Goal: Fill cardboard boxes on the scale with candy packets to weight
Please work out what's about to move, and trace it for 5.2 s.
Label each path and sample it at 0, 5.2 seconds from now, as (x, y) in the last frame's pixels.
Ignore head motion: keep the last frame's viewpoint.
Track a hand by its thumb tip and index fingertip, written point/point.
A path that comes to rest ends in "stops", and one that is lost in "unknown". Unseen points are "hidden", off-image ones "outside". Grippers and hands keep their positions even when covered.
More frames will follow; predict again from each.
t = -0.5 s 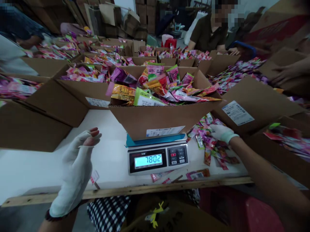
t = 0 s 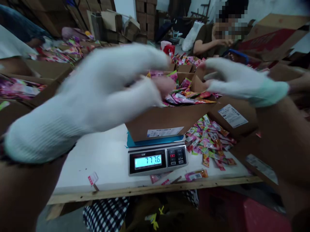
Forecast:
empty cardboard box with white label: (240, 113) (179, 98)
left hand: (175, 103)/(168, 89) (149, 123)/(150, 121)
right hand: (201, 90)/(200, 78) (207, 109)/(206, 104)

